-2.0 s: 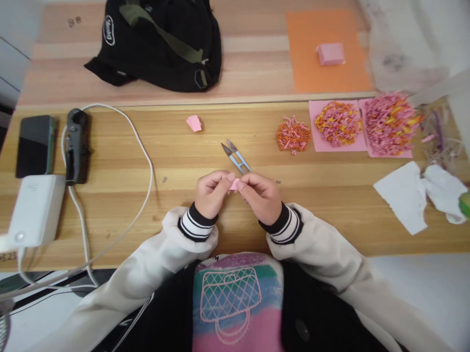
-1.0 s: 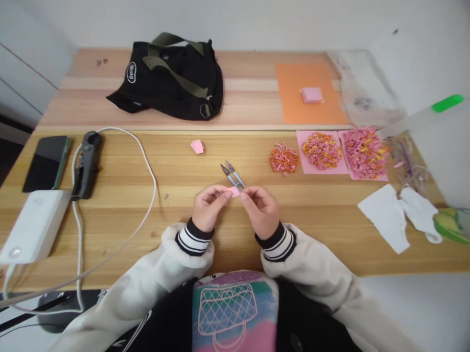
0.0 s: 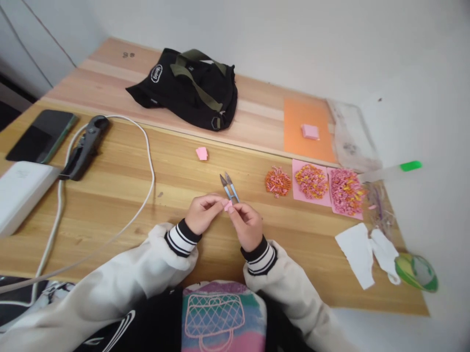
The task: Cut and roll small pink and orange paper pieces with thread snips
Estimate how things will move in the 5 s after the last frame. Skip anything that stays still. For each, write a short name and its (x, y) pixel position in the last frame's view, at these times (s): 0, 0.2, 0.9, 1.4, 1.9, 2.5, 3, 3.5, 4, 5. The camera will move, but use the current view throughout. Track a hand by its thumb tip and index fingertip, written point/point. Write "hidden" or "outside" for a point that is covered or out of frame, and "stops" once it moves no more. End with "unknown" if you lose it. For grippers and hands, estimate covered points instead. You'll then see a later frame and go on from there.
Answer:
left hand: (230, 203)/(230, 206) (225, 198)/(224, 214) (234, 208)/(232, 204) (231, 203)/(232, 206) (232, 206)/(234, 203) (231, 204)/(233, 206) (233, 208)/(235, 204) (232, 208)/(233, 205) (232, 204)/(233, 207) (231, 204)/(230, 211)

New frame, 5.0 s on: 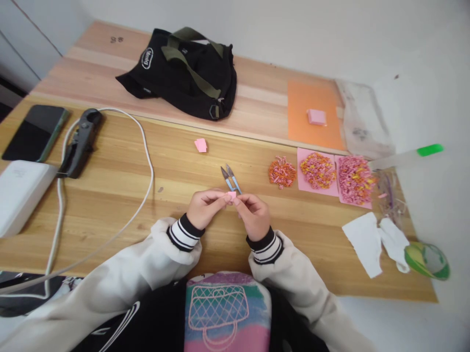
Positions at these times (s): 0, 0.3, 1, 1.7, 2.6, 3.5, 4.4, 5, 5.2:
left hand: (233, 198)/(233, 205) (232, 198)/(232, 204) (232, 201)/(230, 201) (232, 203)/(225, 203) (232, 203)/(227, 202) (232, 199)/(233, 196) (230, 198)/(226, 197) stops

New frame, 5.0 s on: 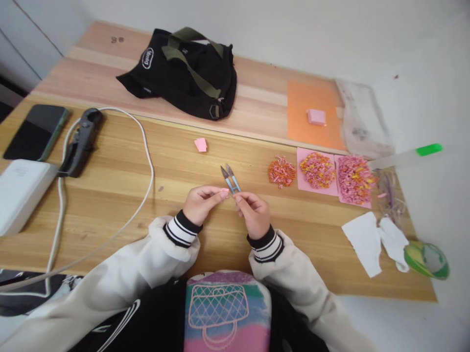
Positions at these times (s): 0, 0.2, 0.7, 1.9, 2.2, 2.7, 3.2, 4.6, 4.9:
small pink paper piece: (225, 193) (225, 194) (223, 196) (221, 198) (220, 198) (221, 198) (221, 205) (266, 178) hidden
left hand: (228, 194)/(227, 193) (229, 197)/(226, 195) (229, 199)/(221, 196) (232, 204)/(219, 202) (232, 204)/(219, 202) (236, 204)/(218, 203) (237, 213)/(215, 201) (279, 186)/(266, 172) (258, 154)/(249, 142)
right hand: (237, 196)/(234, 197) (236, 197)/(233, 198) (236, 197)/(233, 198) (234, 201)/(224, 199) (234, 201)/(222, 197) (237, 200)/(218, 197) (244, 197)/(217, 206) (293, 176)/(249, 167) (262, 187)/(257, 178)

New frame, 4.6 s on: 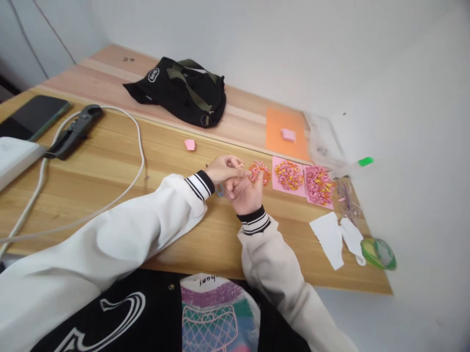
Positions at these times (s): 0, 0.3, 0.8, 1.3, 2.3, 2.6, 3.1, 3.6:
left hand: (252, 173)/(244, 166) (237, 150)/(231, 142) (171, 149)/(171, 146) (175, 152)/(174, 150) (189, 150)/(185, 143) (192, 148)/(189, 147) stops
right hand: (265, 169)/(230, 160) (240, 178)/(237, 174) (233, 200)/(226, 199) (237, 197)/(234, 195) (238, 194)/(237, 203) (236, 195)/(235, 204) stops

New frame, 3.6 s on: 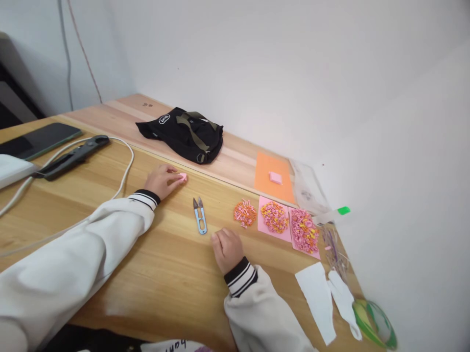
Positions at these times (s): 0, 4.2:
left hand: (183, 180)/(182, 178) (135, 145)/(141, 145)
right hand: (215, 233)/(214, 244) (181, 179)/(181, 168)

